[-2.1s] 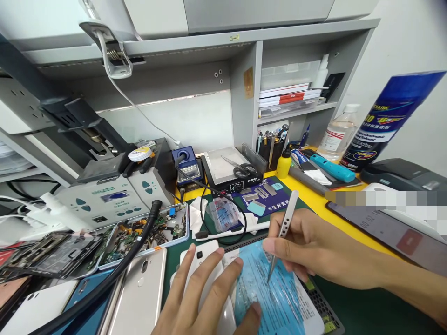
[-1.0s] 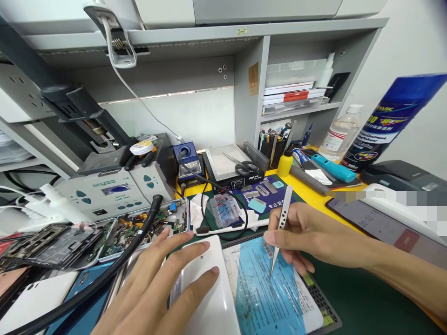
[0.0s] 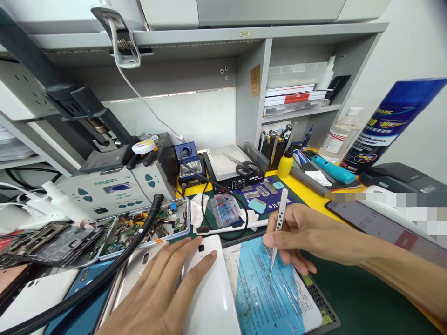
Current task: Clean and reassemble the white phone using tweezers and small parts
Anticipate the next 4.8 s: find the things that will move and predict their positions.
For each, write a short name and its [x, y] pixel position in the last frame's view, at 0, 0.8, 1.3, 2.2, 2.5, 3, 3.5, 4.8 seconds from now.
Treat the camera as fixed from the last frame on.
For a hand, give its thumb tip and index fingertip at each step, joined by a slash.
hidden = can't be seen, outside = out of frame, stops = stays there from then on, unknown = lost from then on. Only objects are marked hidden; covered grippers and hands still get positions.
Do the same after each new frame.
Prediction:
white Mi phone: [209, 291] [208, 295] [208, 294] [208, 294] [208, 296] [198, 299] stops
metal tweezers: [279, 232] [277, 233] [278, 233] [277, 232] [276, 231] [279, 243] [283, 261] hidden
left hand: outside/[209, 260] outside/[208, 262] outside/[207, 262] [192, 325]/[209, 263] [188, 313]/[208, 259] [177, 326]/[199, 261] [169, 325]/[196, 262] outside/[188, 270]
right hand: [267, 245]/[278, 252] [270, 246]/[276, 249] [270, 243]/[279, 254] [266, 239]/[282, 255] [265, 239]/[281, 256] [268, 257]/[277, 267] [267, 296]/[261, 285] unknown

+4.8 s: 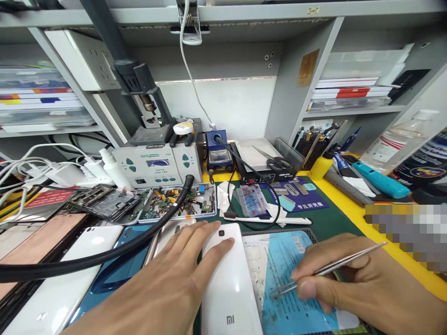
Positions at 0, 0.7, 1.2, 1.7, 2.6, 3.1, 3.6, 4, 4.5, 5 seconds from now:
white Mi phone: [228, 277] [229, 280] [229, 279] [228, 278] [211, 258] [177, 241] [159, 228] [154, 227] [148, 224] [159, 226]
metal tweezers: hidden [326, 259] [328, 249] [334, 225] [339, 263] [304, 277] [369, 270] [424, 269] [370, 245] [349, 246]
flat blue and white box: [290, 282] [290, 282] [290, 282] [290, 282] [270, 279] [263, 274] [283, 249] [281, 241] [294, 237] [299, 243]
left hand: [198, 320]/[222, 248] [241, 324]/[265, 308] unknown

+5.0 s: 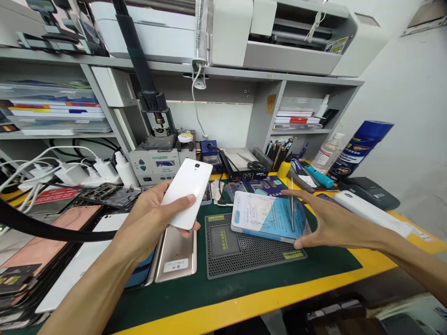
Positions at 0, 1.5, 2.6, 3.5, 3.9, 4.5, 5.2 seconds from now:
white Mi phone: [186, 194] [206, 209] [206, 210] [213, 212] [246, 210] [256, 206] [264, 208]
metal tweezers: [292, 207] [272, 232] [275, 233] [281, 211] [307, 188] [303, 189] [295, 192]
left hand: [200, 197]/[191, 186] [219, 213]/[210, 203] [219, 216]/[212, 204] [221, 212]/[217, 206] [246, 204]/[242, 205] [253, 202]/[237, 199] [260, 211]/[261, 202]
right hand: [298, 241]/[286, 190] [256, 242]/[248, 241] [255, 243]/[247, 240] [265, 223]/[266, 234] [293, 193]/[282, 195] [294, 190]/[280, 192] [285, 193]/[272, 197]

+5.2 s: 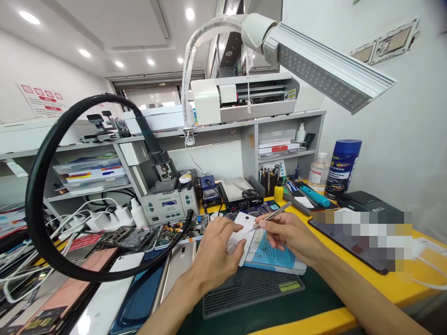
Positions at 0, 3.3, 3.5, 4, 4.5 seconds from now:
white Mi phone: [242, 235] [226, 244] [237, 240] [231, 232] [182, 217]
flat blue and white box: [270, 251] [264, 248] [264, 248] [261, 246] [237, 269]
left hand: [242, 239]/[243, 231] [201, 273]/[207, 262] [248, 259]/[235, 229] [231, 226]/[225, 219] [184, 203]/[196, 211]
right hand: [258, 220]/[253, 224] [273, 259]/[272, 225] [282, 278]/[272, 227] [289, 282]/[274, 228] [266, 303]/[241, 245]

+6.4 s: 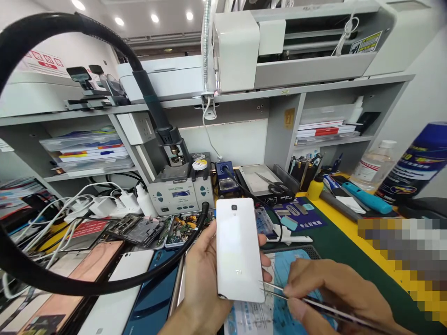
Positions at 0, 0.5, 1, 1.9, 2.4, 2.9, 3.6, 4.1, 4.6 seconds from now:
white Mi phone: [238, 249] [241, 251] [242, 253] [244, 255] [246, 255] [244, 255] [244, 255] [247, 258] [248, 260]
metal tweezers: [318, 306] [327, 277] [319, 274] [320, 273] [326, 270] [321, 271] [314, 264] [316, 258] [318, 251]
left hand: [220, 218]/[255, 222] [223, 222]/[260, 231] [225, 224]/[259, 229] [226, 224]/[260, 232] [228, 224]/[262, 231] [228, 224]/[264, 234] [226, 224]/[261, 232] [228, 224]/[264, 232] [230, 227]/[275, 253]
right hand: [288, 295]/[292, 300] [289, 278]/[298, 289] [288, 274]/[297, 285] [291, 278]/[300, 283] [293, 269]/[301, 279] [292, 275]/[299, 283] [294, 265]/[293, 270] [296, 255]/[296, 265] [299, 248]/[298, 257]

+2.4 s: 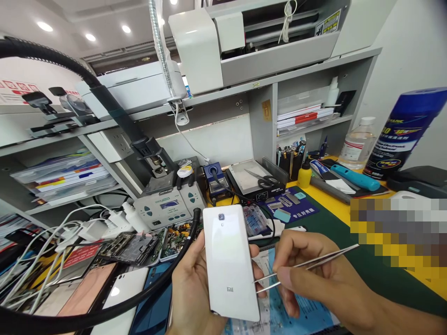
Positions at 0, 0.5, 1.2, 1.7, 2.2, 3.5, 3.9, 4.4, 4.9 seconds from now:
white Mi phone: [229, 262] [227, 262] [227, 262] [229, 265] [231, 266] [241, 269] [240, 269] [233, 267] [229, 261]
metal tweezers: [306, 266] [302, 267] [295, 261] [295, 255] [297, 247] [314, 224] [309, 226] [293, 245] [287, 261]
left hand: [211, 231]/[245, 233] [212, 231]/[246, 236] [210, 231]/[244, 235] [210, 230]/[246, 234] [214, 233]/[259, 254] [225, 238]/[265, 245] [223, 236]/[266, 244] [215, 230]/[256, 242] [214, 230]/[242, 232]
right hand: [273, 271]/[285, 278] [273, 277]/[283, 283] [273, 266]/[276, 270] [274, 256]/[278, 265] [277, 248]/[279, 256] [293, 222]/[289, 228] [288, 222]/[285, 229] [270, 247]/[269, 255] [264, 270]/[264, 272]

